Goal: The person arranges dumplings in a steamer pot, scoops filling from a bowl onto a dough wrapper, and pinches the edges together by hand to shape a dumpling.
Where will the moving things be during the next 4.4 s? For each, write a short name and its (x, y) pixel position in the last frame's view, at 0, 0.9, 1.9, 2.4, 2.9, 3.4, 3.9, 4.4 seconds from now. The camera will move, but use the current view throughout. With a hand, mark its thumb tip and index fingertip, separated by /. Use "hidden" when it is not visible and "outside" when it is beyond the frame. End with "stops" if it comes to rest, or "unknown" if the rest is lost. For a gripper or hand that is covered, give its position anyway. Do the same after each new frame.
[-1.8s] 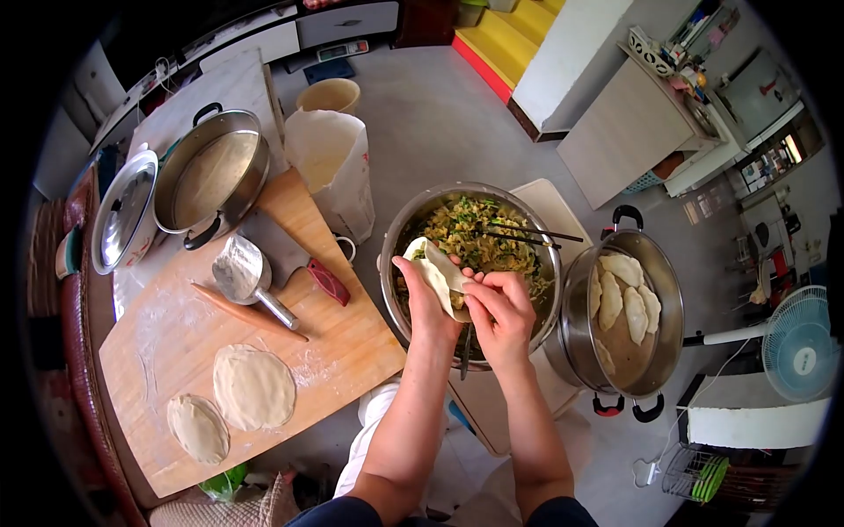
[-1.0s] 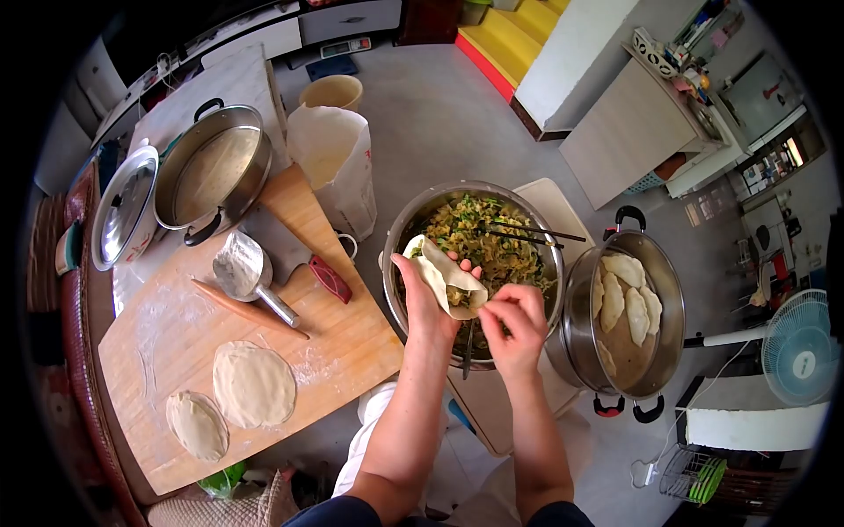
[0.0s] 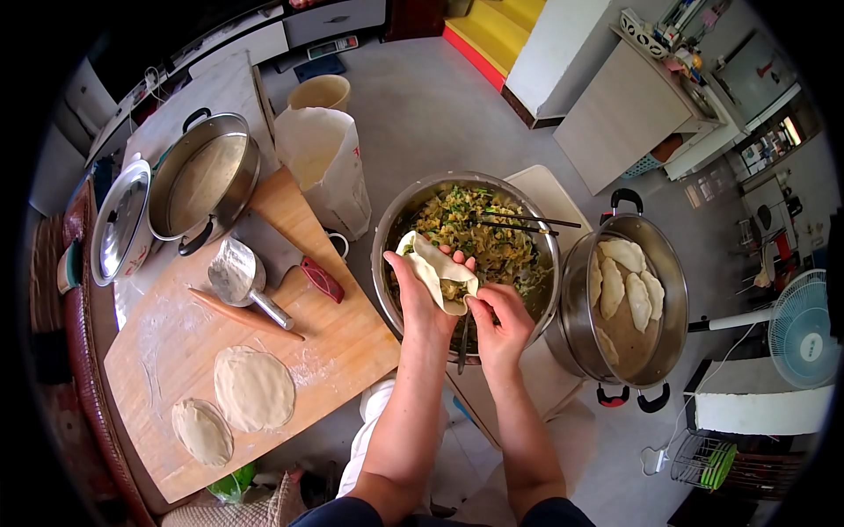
left hand: (384, 254)/(430, 236) (388, 250)/(435, 234) (386, 253)/(434, 237) (387, 254)/(435, 238) (391, 250)/(439, 227) (396, 250)/(443, 227) stops
right hand: (471, 298)/(481, 291) (471, 295)/(480, 287) (462, 302)/(474, 287) (466, 294)/(476, 283) (481, 289)/(491, 280) (482, 289)/(491, 270) (483, 286)/(492, 274) (473, 293)/(485, 277)

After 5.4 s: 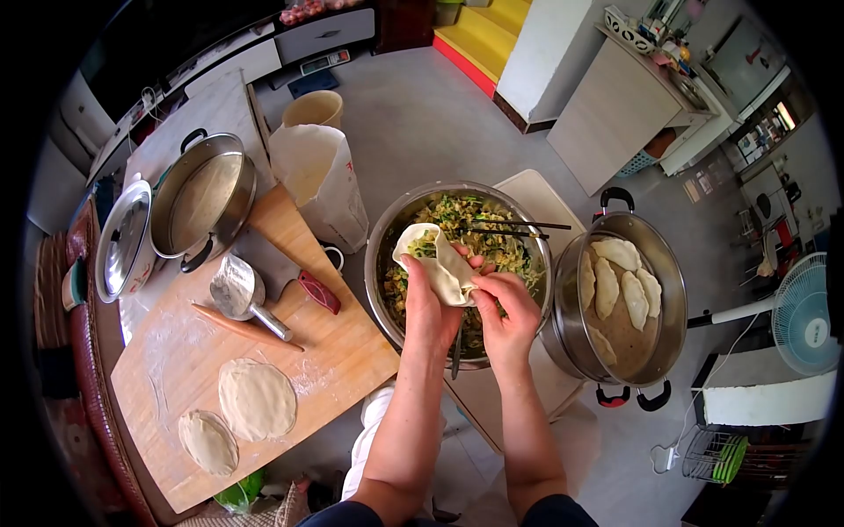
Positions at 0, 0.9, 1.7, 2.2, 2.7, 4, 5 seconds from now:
left hand: (395, 257)/(452, 240) (389, 268)/(430, 234) (398, 263)/(441, 235) (398, 265)/(441, 235) (401, 267)/(447, 237) (383, 260)/(426, 226) (388, 263)/(430, 226)

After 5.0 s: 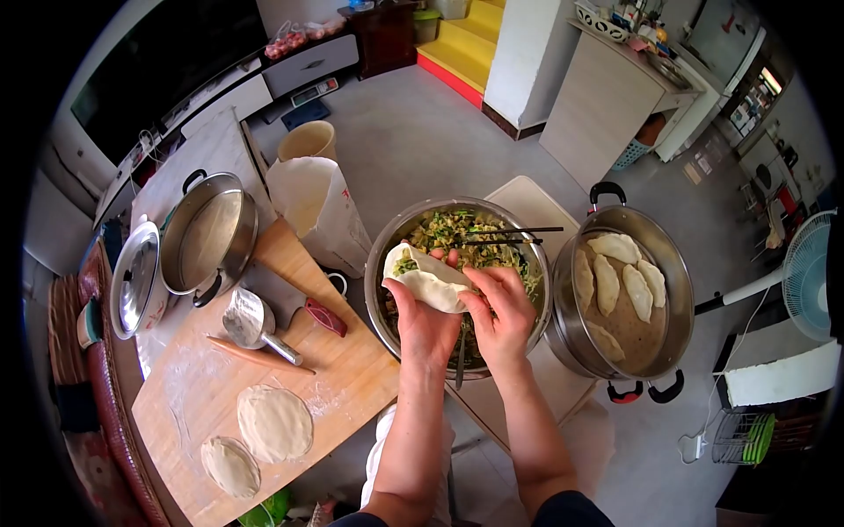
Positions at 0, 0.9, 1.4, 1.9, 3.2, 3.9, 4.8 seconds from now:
vegetable-filled dumpling: (427, 279) (472, 282) (492, 316) (516, 321) (527, 321) (540, 323) (538, 325)
left hand: (379, 284)/(417, 245) (485, 300)/(455, 242) (461, 327)/(471, 279) (493, 315)/(497, 289) (501, 317)/(495, 308) (512, 348)/(512, 315) (509, 327)/(502, 313)
right hand: (466, 288)/(471, 280) (461, 318)/(479, 258) (497, 345)/(498, 287) (514, 346)/(523, 296) (523, 341)/(531, 296) (535, 340)/(539, 296) (528, 343)/(544, 303)

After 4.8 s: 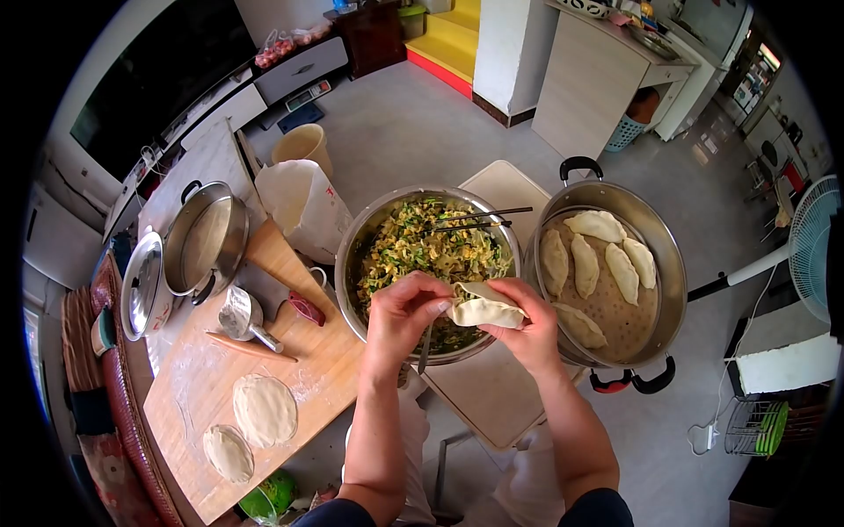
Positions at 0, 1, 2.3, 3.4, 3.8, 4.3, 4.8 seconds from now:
left hand: (452, 309)/(445, 295) (452, 307)/(452, 288) (456, 310)/(457, 291) (461, 306)/(458, 295) (463, 309)/(463, 297) (466, 308)/(467, 296) (477, 318)/(471, 288)

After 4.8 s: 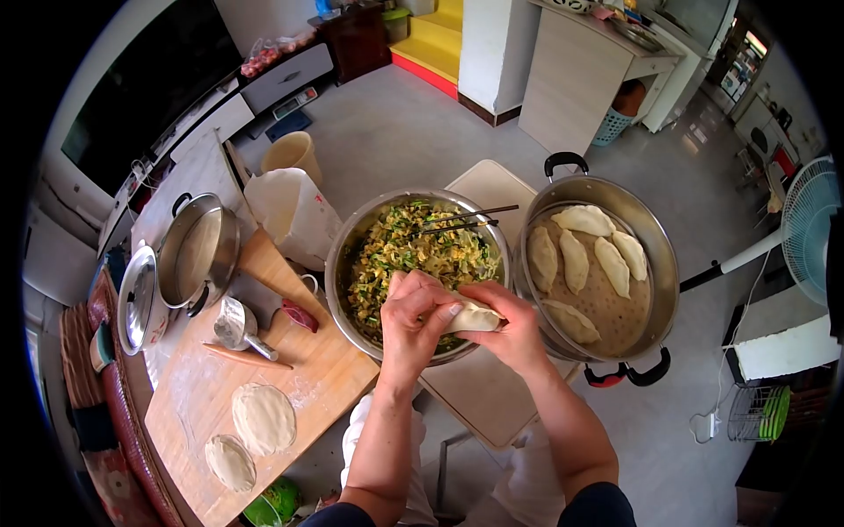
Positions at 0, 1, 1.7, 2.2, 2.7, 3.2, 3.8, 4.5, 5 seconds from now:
vegetable-filled dumpling: (472, 316) (435, 283) (443, 290) (453, 296) (455, 299) (458, 304) stops
left hand: (465, 318)/(457, 289) (430, 295)/(440, 259) (453, 303)/(453, 262) (469, 311)/(462, 264) (478, 316)/(468, 270) (484, 316)/(478, 275) stops
right hand: (458, 332)/(465, 289) (483, 300)/(490, 275) (482, 287)/(484, 274) (485, 289)/(485, 278) (482, 296)/(480, 280) (476, 301)/(475, 285) (470, 306)/(475, 295) (462, 321)/(466, 299) (457, 319)/(460, 301)

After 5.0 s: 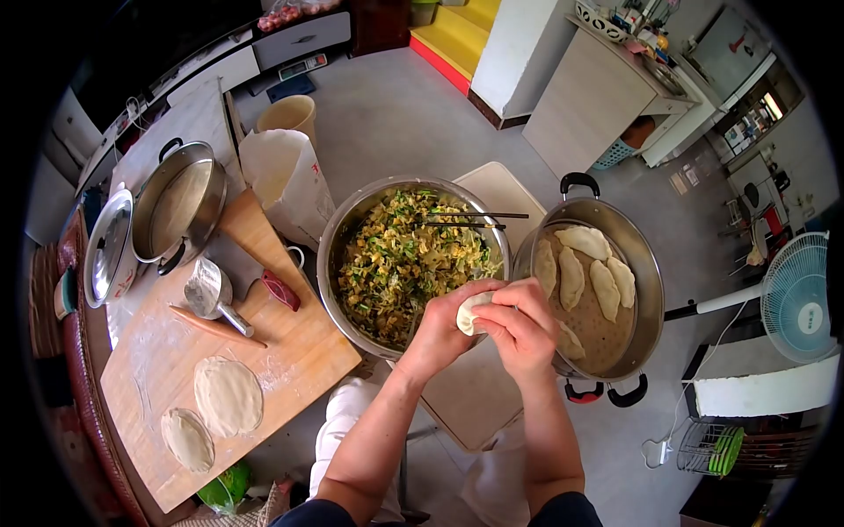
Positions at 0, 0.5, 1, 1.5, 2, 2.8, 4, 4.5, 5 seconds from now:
vegetable-filled dumpling: (475, 314) (473, 312) (468, 309) (469, 310) (472, 294) (464, 286) (466, 296) (464, 298) (476, 295)
left hand: (494, 320)/(499, 284) (490, 317)/(493, 284) (490, 318)/(492, 284) (491, 317)/(492, 284) (480, 310)/(470, 264) (441, 278)/(461, 257) (492, 319)/(479, 266) (493, 318)/(483, 270) (472, 295)/(465, 269)
right hand: (473, 322)/(482, 306) (472, 322)/(480, 304) (478, 317)/(483, 301) (476, 314)/(481, 299) (501, 303)/(496, 264) (504, 285)/(489, 265) (488, 298)/(489, 283) (480, 303)/(487, 272) (485, 314)/(472, 278)

